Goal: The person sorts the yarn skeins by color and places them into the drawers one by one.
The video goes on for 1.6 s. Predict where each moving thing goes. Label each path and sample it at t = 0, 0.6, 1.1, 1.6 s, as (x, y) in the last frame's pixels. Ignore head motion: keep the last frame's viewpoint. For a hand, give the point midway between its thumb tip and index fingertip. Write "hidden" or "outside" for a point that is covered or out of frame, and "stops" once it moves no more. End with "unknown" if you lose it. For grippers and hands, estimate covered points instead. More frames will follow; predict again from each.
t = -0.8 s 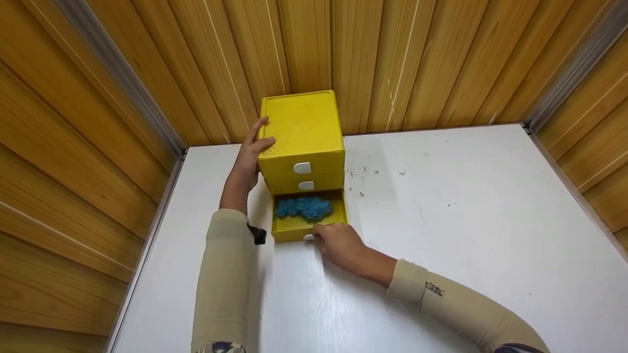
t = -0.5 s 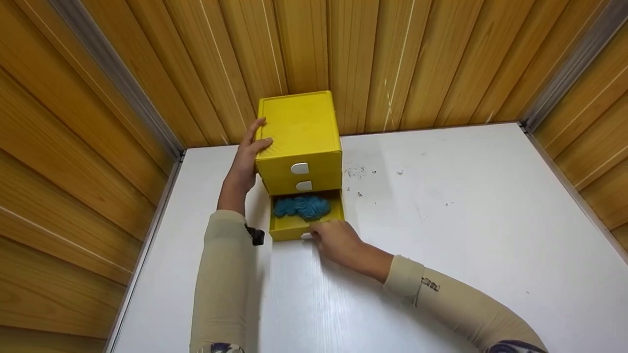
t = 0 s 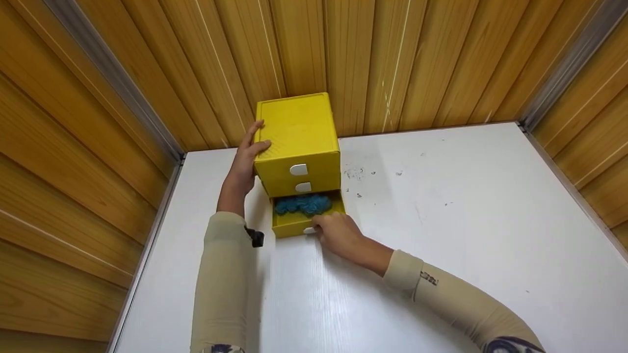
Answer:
yellow plastic drawer with white handle: (305, 223) (302, 211) (299, 203) (299, 201)
right hand: (320, 233) (319, 218) (319, 209) (320, 208)

